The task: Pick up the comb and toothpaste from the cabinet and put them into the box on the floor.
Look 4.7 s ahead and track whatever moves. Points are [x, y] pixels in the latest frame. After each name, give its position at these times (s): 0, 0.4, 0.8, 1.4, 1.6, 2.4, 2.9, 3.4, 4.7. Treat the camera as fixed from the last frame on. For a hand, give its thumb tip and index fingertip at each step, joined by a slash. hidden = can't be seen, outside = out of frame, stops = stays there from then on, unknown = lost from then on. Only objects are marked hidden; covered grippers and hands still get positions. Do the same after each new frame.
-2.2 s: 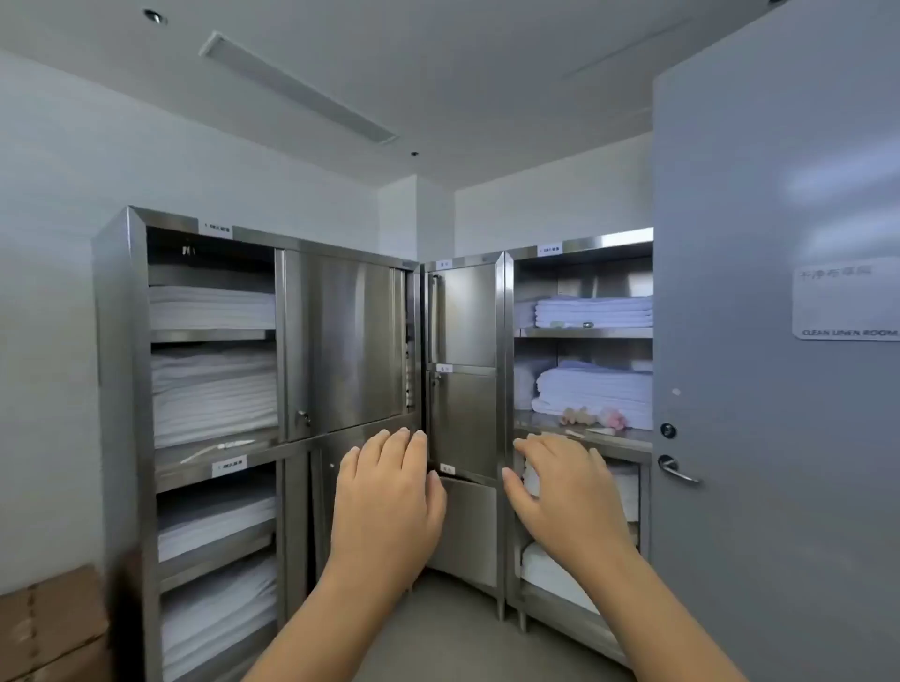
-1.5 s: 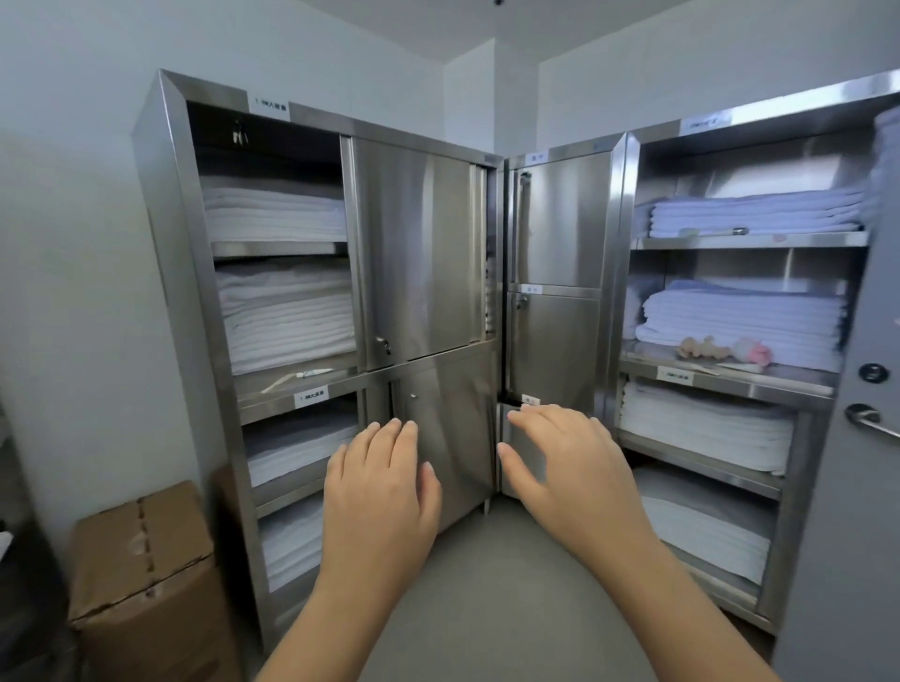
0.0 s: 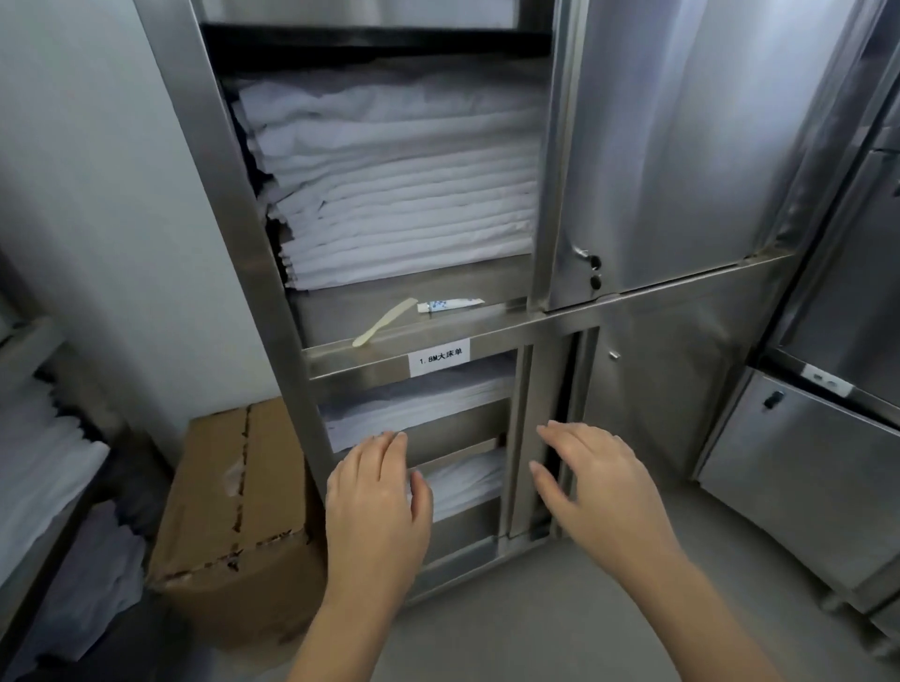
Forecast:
cream plastic comb: [385, 321] [385, 321] [385, 321] [387, 314] [387, 313] [385, 298] [437, 333] [568, 382] hidden
white and blue toothpaste tube: [450, 304] [450, 304] [450, 304] [441, 306] [438, 305] [442, 309] [492, 351] [634, 423] hidden
left hand: [415, 480]/[403, 449] [369, 367]/[363, 343] [374, 353]/[370, 333] [372, 348]/[369, 332] [372, 346]/[368, 333] [370, 335]/[372, 323] [414, 370]/[417, 360] [537, 422]/[541, 417] unknown
right hand: [539, 460]/[541, 440] [443, 347]/[452, 336] [442, 328]/[447, 313] [452, 317]/[448, 300] [452, 316]/[445, 302] [448, 318]/[441, 306] [497, 366]/[492, 348] [638, 448]/[632, 420] unknown

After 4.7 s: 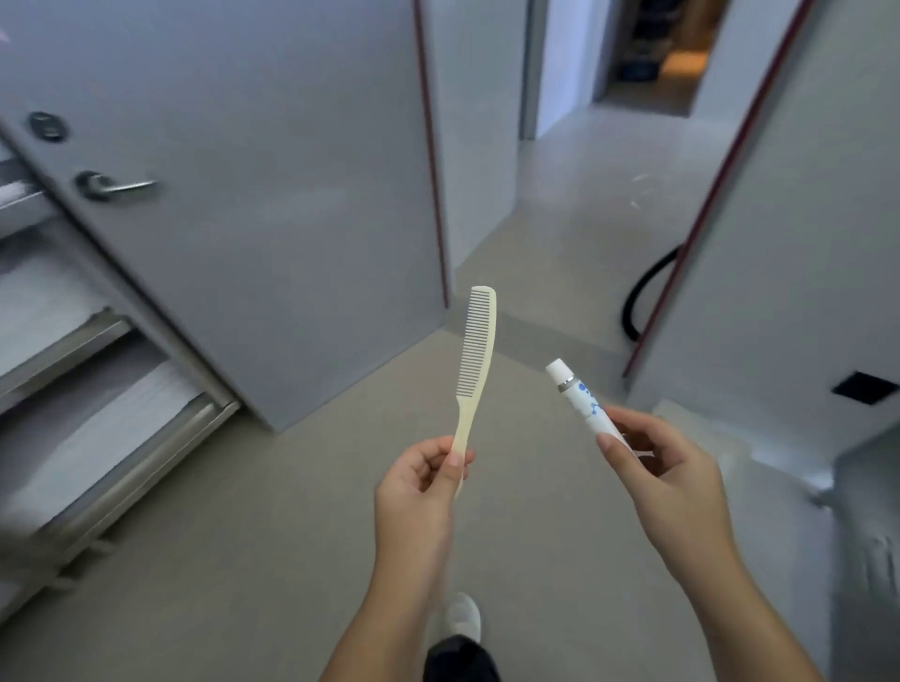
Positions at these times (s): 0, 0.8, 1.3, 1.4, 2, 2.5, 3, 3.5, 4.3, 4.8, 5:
cream plastic comb: [471, 380] [714, 245] [819, 261] [803, 278] [708, 385] [684, 423] [669, 434] [663, 440] [655, 442] stops
white and blue toothpaste tube: [591, 408] [811, 309] [878, 318] [857, 336] [732, 427] [690, 457] [685, 461] [681, 466] [656, 449] [647, 450] [647, 450]
left hand: [458, 453]/[464, 443] [686, 287]/[694, 279] [794, 292]/[803, 285] [780, 305]/[787, 300] [693, 399]/[695, 396] [670, 436]/[673, 434] [659, 445]/[662, 442] [651, 447]/[651, 446] [645, 417]/[649, 413] [663, 415]/[666, 413] [680, 414]/[680, 413]
right hand: [597, 433]/[592, 414] [815, 310]/[822, 287] [890, 311]/[898, 293] [868, 327]/[874, 312] [737, 419]/[741, 412] [696, 448]/[697, 445] [691, 452]/[693, 449] [687, 455]/[689, 453] [662, 441]/[663, 442] [685, 438]/[684, 438] [703, 437]/[702, 438]

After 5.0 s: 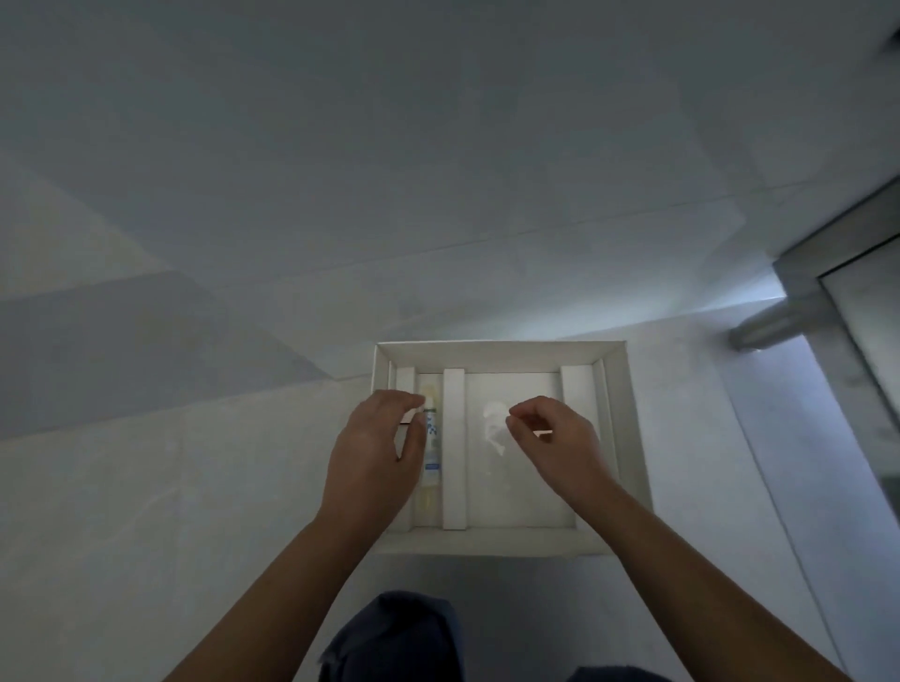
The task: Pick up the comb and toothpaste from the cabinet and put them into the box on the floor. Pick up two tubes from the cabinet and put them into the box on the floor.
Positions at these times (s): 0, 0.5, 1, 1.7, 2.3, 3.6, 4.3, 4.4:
left hand: [418, 410]/[422, 395] [391, 363]/[406, 362] unknown
right hand: [511, 414]/[508, 410] [864, 359]/[782, 361] unknown

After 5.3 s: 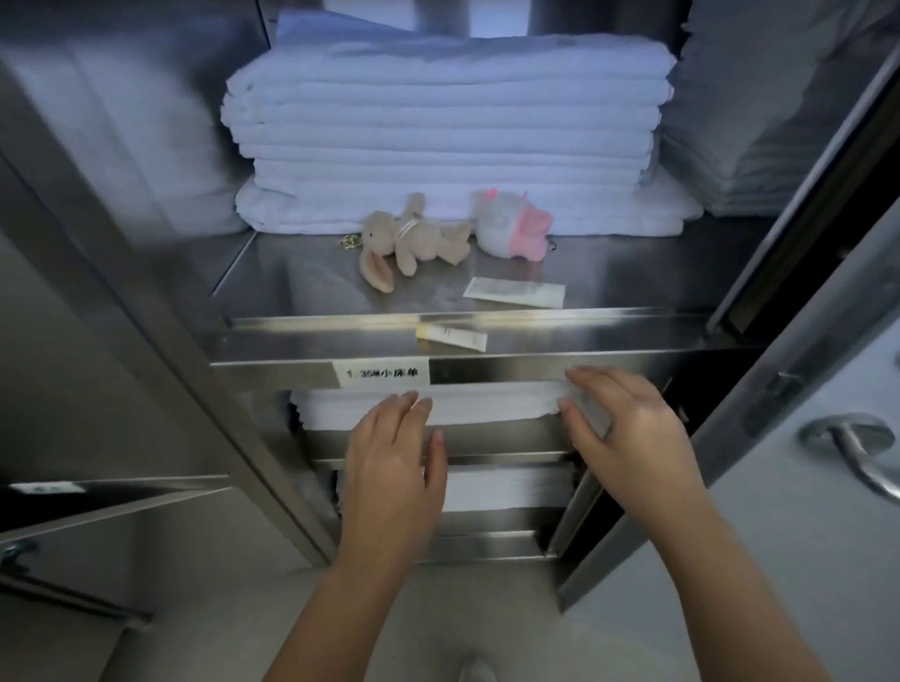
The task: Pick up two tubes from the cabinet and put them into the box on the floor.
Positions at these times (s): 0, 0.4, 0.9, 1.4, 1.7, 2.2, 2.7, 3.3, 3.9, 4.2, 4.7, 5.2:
small white tube with yellow cap: [453, 336] [453, 336] [465, 342] [456, 342] [457, 345] [534, 436] outside hidden hidden hidden hidden hidden
large white tube with printed text: [515, 293] [515, 293] [509, 293] [514, 301] [527, 300] [628, 417] outside hidden hidden hidden hidden hidden
left hand: [433, 430]/[424, 404] [453, 354]/[443, 334] [460, 345]/[453, 334] [452, 346]/[448, 337] [455, 357]/[456, 338] [532, 447]/[537, 424] outside unknown
right hand: [567, 402]/[569, 376] [542, 314]/[545, 294] [532, 313]/[530, 285] [535, 326]/[534, 302] [546, 331]/[552, 305] [644, 474]/[662, 446] outside unknown

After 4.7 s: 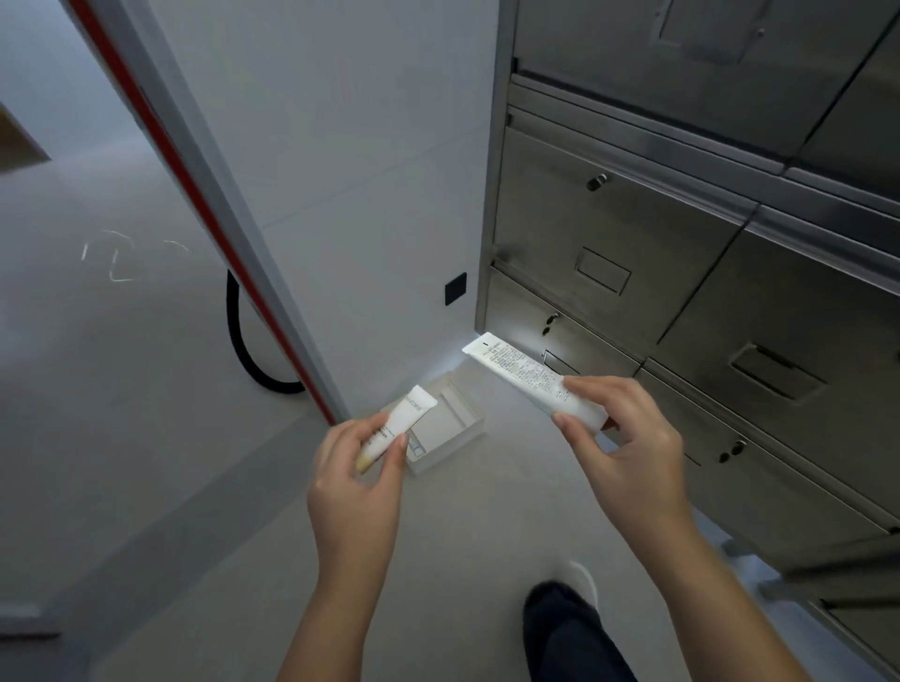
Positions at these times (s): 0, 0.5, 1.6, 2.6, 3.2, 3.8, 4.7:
small white tube with yellow cap: [397, 425] [435, 284] [389, 322] [393, 435] [395, 445] [409, 437] [404, 426]
large white tube with printed text: [534, 380] [507, 237] [418, 308] [415, 417] [408, 423] [410, 431] [410, 431]
left hand: [402, 437]/[399, 419] [443, 286]/[439, 268] [394, 322]/[390, 308] [396, 435]/[390, 431] [398, 444]/[392, 440] [412, 436]/[408, 434] [407, 427]/[404, 428]
right hand: [558, 413]/[559, 383] [528, 252]/[522, 231] [432, 312]/[425, 301] [422, 417]/[418, 411] [412, 429]/[410, 420] [426, 424]/[421, 417] [460, 395]/[456, 385]

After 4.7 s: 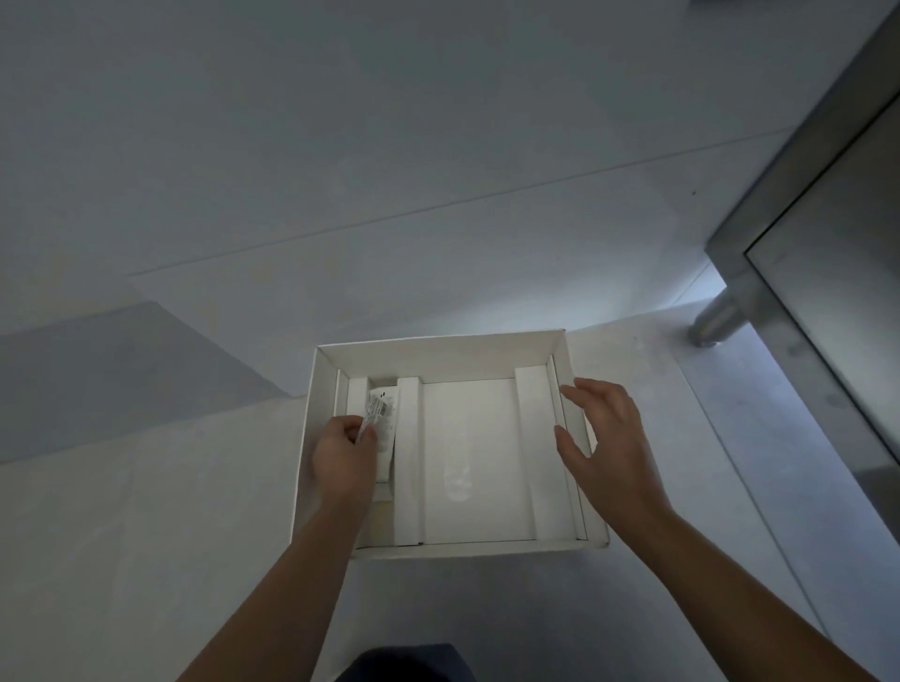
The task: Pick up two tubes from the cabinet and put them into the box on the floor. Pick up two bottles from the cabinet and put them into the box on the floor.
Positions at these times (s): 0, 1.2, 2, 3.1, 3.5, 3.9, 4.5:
white cardboard box: [450, 444] [450, 444] [448, 419] [439, 409] [439, 409] [439, 409] hidden
left hand: [370, 425]/[366, 423] [334, 446]/[313, 416] [305, 464]/[304, 442] outside/[16, 426] unknown
right hand: [557, 426]/[562, 386] [568, 439]/[576, 392] [577, 386]/[567, 348] [539, 369]/[548, 325] unknown

